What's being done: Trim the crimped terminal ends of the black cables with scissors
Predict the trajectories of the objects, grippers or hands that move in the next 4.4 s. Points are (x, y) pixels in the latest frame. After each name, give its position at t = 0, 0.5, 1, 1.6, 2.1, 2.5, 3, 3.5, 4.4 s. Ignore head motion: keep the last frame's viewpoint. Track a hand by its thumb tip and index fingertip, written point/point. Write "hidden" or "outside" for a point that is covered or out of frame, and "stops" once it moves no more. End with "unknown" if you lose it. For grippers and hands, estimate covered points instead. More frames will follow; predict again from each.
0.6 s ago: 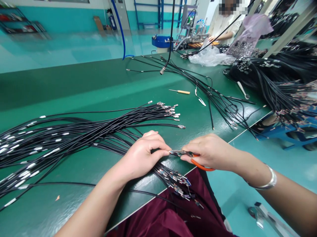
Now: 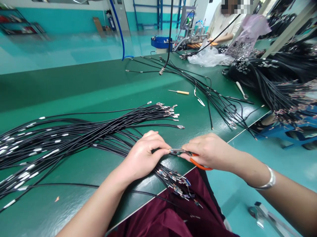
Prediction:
orange-handled scissors: (192, 157) (193, 155) (193, 156) (191, 147) (193, 145) (192, 142) (191, 143) (191, 140) (176, 186)
black cable with metal terminal: (172, 151) (173, 150) (173, 150) (173, 146) (174, 144) (174, 140) (173, 139) (173, 139) (158, 170)
left hand: (171, 150)/(173, 154) (170, 148)/(173, 151) (170, 148)/(172, 152) (170, 146)/(175, 147) (173, 146)/(176, 145) (167, 142)/(172, 139) (168, 142)/(171, 143) (169, 143)/(173, 141) (159, 173)/(163, 176)
right hand: (183, 155)/(188, 155) (181, 154)/(184, 154) (183, 154)/(185, 154) (175, 145)/(177, 141) (175, 144)/(178, 138) (176, 140)/(180, 134) (177, 139)/(178, 134) (176, 138)/(178, 133) (167, 180)/(163, 181)

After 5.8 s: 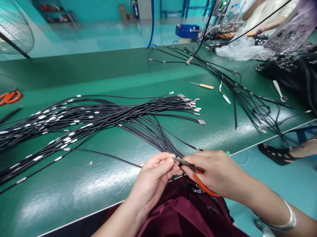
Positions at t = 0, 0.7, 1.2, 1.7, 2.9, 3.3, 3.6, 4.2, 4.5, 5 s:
orange-handled scissors: (195, 173) (197, 174) (198, 174) (198, 174) (200, 173) (208, 160) (210, 151) (204, 154) (206, 158) (238, 142)
black cable with metal terminal: (172, 156) (173, 157) (174, 157) (175, 157) (175, 157) (184, 150) (187, 147) (189, 145) stops
left hand: (175, 160)/(174, 158) (176, 159)/(176, 159) (176, 160)/(176, 159) (176, 159)/(177, 158) (176, 160)/(176, 158) (185, 152)/(184, 153) (190, 148)/(190, 146) (186, 148)/(183, 156) (191, 126)/(195, 125) (196, 120)/(197, 124)
right hand: (186, 167)/(184, 170) (185, 169)/(184, 175) (184, 170)/(192, 179) (185, 170)/(190, 177) (186, 169)/(198, 178) (189, 155)/(192, 151) (190, 151)/(193, 145) (197, 149)/(196, 147) (201, 153)/(199, 152) (223, 131)/(224, 130)

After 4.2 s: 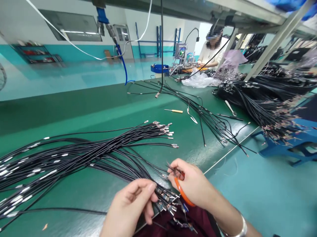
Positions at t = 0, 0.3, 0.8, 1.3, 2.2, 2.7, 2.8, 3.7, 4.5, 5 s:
orange-handled scissors: (178, 183) (181, 187) (206, 163) (189, 158) (187, 161) (188, 185) (184, 193) (183, 210) (183, 211) (185, 208)
black cable with metal terminal: (174, 145) (174, 145) (176, 148) (172, 155) (170, 157) (165, 179) (162, 184) (156, 193) (157, 193) (158, 191)
left hand: (156, 182)/(157, 191) (162, 156)/(167, 154) (170, 147)/(172, 151) (168, 159)/(171, 156) (168, 162)/(170, 160) (161, 184)/(163, 188) (164, 190)/(167, 191) (160, 198)/(160, 208) (160, 198)/(160, 207) (162, 196)/(163, 199)
right hand: (171, 179)/(170, 177) (177, 182)/(175, 181) (192, 155)/(194, 153) (175, 154)/(179, 150) (174, 157)/(177, 154) (169, 181)/(174, 177) (165, 189)/(170, 185) (168, 217)/(165, 207) (167, 213)/(172, 209) (171, 211)/(175, 207)

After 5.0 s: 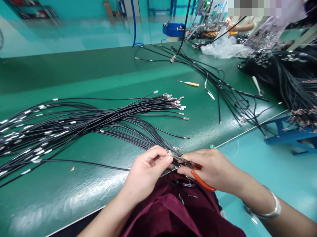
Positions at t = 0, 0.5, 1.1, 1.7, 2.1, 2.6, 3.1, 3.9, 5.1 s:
orange-handled scissors: (194, 170) (192, 171) (194, 170) (206, 145) (221, 164) (210, 164) (209, 164) (209, 164) (203, 147)
black cable with metal terminal: (170, 154) (170, 155) (172, 155) (182, 143) (185, 144) (186, 146) (186, 146) (185, 146) (182, 145)
left hand: (174, 158)/(174, 161) (173, 160)/(173, 165) (175, 160)/(174, 165) (180, 140)/(184, 138) (182, 141)/(183, 143) (181, 142)/(182, 144) (181, 141)/(182, 144) (181, 142)/(181, 145) (179, 143)/(177, 135)
right hand: (180, 171)/(183, 169) (179, 172)/(182, 168) (180, 171)/(185, 173) (183, 144)/(186, 142) (205, 156)/(195, 166) (190, 162)/(189, 175) (188, 161)/(189, 173) (190, 163)/(190, 175) (185, 146)/(186, 140)

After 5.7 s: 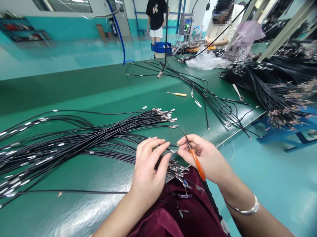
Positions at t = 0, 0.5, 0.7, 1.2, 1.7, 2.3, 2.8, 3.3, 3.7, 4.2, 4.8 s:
orange-handled scissors: (193, 154) (191, 157) (192, 153) (189, 162) (195, 159) (193, 146) (194, 149) (188, 162) (186, 164) (192, 136) (185, 137)
black cable with metal terminal: (173, 151) (175, 152) (176, 151) (177, 158) hidden hidden hidden hidden hidden hidden hidden
black cable with metal terminal: (176, 145) (176, 145) (176, 145) (176, 145) (178, 144) (174, 145) (175, 145) (178, 155) hidden hidden hidden
black cable with metal terminal: (174, 126) (174, 126) (174, 126) (174, 126) (174, 126) (174, 126) (174, 126) (174, 126) (172, 126) (174, 132) (166, 139)
left hand: (168, 157)/(172, 148) (172, 151)/(176, 155) (173, 154)/(179, 153) (172, 162)/(183, 159) (173, 143)/(175, 147) (171, 147)/(177, 146) (171, 146)/(173, 148) (175, 156)/(179, 161) (167, 126)/(169, 126) (166, 135)/(171, 135) (166, 144)/(168, 143)
right hand: (180, 152)/(179, 146) (179, 151)/(177, 146) (179, 150)/(179, 144) (181, 158)/(178, 153) (188, 153)/(185, 149) (178, 146)/(180, 140) (178, 147)/(179, 141) (180, 159)/(177, 158) (184, 162)/(179, 159) (179, 132)/(182, 126) (168, 134)/(172, 128)

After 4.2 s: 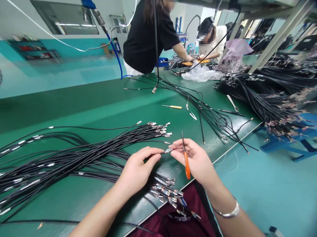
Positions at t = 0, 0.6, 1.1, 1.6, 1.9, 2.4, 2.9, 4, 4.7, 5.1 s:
orange-handled scissors: (186, 156) (177, 159) (178, 161) (182, 167) (186, 166) (201, 195) (198, 193) (198, 192) (203, 178) (175, 147)
black cable with metal terminal: (167, 151) (158, 160) (158, 161) (162, 164) (166, 166) (168, 174) (168, 176) (168, 174) (171, 182) hidden
left hand: (160, 155)/(165, 154) (158, 166)/(159, 165) (156, 167)/(158, 167) (160, 169)/(163, 169) (159, 169)/(167, 168) (161, 172)/(169, 175) (161, 174)/(168, 177) (161, 174)/(168, 177) (165, 182)/(174, 182) (161, 174)/(174, 168)
right hand: (172, 152)/(175, 145) (159, 156)/(164, 148) (161, 158)/(166, 150) (164, 164)/(169, 155) (170, 161)/(172, 154) (180, 195)/(181, 213) (175, 194)/(178, 209) (175, 196)/(179, 210) (184, 181)/(181, 169) (172, 145)/(169, 139)

